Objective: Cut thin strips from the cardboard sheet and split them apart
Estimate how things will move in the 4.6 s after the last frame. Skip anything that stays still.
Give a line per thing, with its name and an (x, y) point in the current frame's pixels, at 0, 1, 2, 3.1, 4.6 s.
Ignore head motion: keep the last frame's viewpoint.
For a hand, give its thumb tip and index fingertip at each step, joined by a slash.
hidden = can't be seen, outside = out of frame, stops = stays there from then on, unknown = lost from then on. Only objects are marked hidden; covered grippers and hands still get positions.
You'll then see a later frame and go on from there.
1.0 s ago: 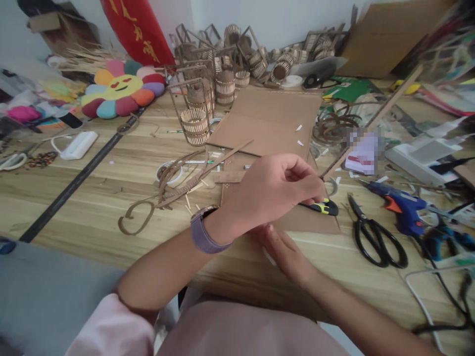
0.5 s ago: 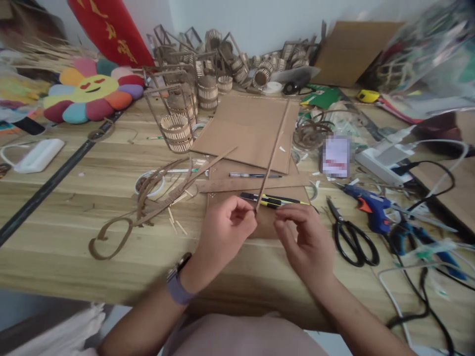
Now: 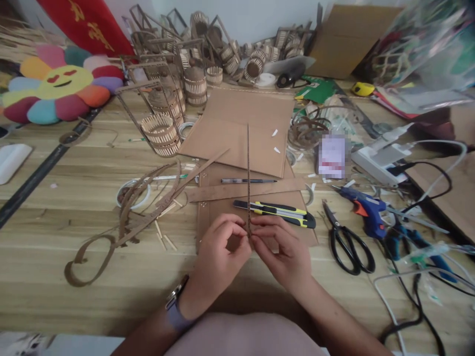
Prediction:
thin brown cardboard strip: (249, 182) (247, 191) (261, 182) (253, 197) (250, 200)
left hand: (239, 236)/(244, 241) (247, 239)/(252, 247) (247, 237)/(248, 247) (250, 241)/(250, 250) (252, 245)/(256, 253)
right hand: (255, 235)/(253, 238) (260, 241)/(255, 244) (257, 244)/(254, 240) (263, 245)/(261, 248) (266, 241)/(262, 242)

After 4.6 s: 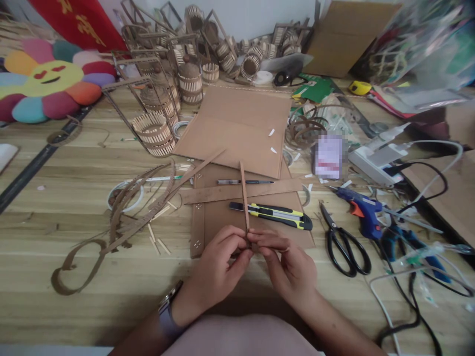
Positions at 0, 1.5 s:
thin brown cardboard strip: (246, 203) (245, 216)

